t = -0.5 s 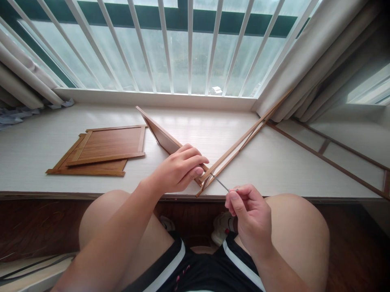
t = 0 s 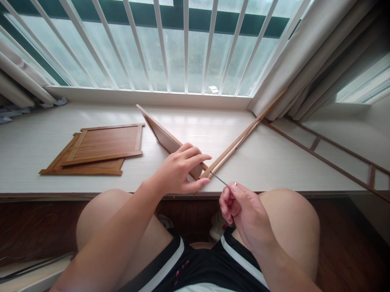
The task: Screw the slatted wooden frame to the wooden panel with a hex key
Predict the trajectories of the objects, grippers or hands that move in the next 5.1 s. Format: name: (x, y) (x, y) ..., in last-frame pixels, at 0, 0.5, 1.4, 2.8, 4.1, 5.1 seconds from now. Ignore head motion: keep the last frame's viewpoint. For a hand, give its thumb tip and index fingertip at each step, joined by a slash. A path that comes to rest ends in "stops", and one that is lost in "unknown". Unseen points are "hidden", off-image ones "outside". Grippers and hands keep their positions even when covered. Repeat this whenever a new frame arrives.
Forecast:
left hand: (209, 182)/(214, 160) (208, 180)/(214, 158) (210, 183)/(215, 159) (202, 168)/(209, 168) (212, 181)/(212, 168) (208, 177)/(213, 165)
right hand: (233, 184)/(225, 200) (228, 194)/(222, 177) (227, 191)/(219, 184) (228, 190)/(218, 177) (228, 189)/(222, 178) (229, 189)/(225, 186)

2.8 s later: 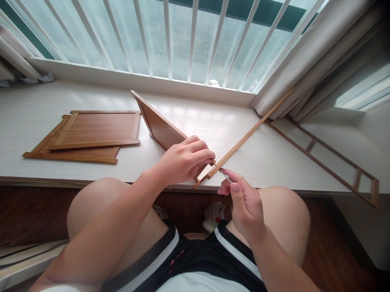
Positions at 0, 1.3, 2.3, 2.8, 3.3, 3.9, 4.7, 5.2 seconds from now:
left hand: (207, 161)/(214, 162) (217, 175)/(217, 161) (212, 171)/(218, 158) stops
right hand: (232, 185)/(222, 172) (233, 184)/(227, 172) (234, 184)/(228, 181) (228, 186)/(230, 166) (233, 182)/(226, 176) (235, 182)/(224, 178) (228, 184)/(223, 174) (226, 175)/(216, 185)

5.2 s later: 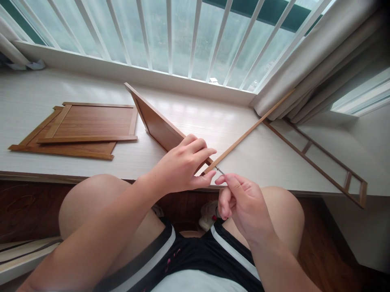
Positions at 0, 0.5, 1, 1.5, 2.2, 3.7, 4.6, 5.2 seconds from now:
right hand: (227, 175)/(216, 184) (231, 169)/(228, 193) (238, 185)/(228, 190) (238, 184)/(230, 189) (242, 177)/(217, 187) (233, 185)/(228, 184) (232, 187)/(226, 183) (231, 187)/(224, 190)

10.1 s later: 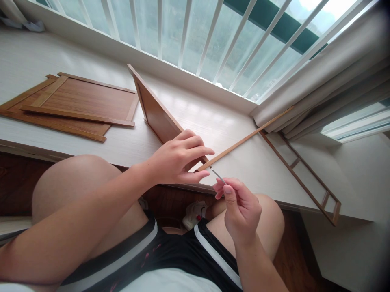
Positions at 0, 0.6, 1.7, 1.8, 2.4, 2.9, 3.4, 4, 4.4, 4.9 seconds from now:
right hand: (226, 189)/(218, 182) (222, 189)/(217, 182) (220, 188)/(219, 182) (221, 189)/(218, 182) (222, 187)/(216, 183) (226, 185)/(217, 194) (225, 189)/(219, 190) (222, 190)/(219, 185) stops

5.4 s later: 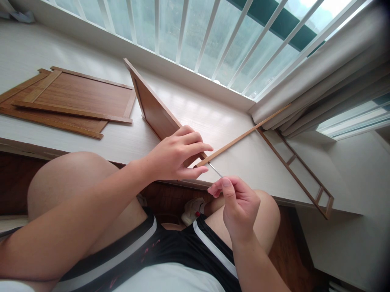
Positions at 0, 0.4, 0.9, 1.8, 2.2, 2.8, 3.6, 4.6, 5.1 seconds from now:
right hand: (224, 181)/(215, 189) (220, 185)/(216, 181) (220, 184)/(217, 182) (222, 183)/(218, 180) (221, 178)/(211, 192) (218, 185)/(216, 180) (219, 183)/(215, 178) (224, 177)/(217, 187) (220, 182)/(220, 175)

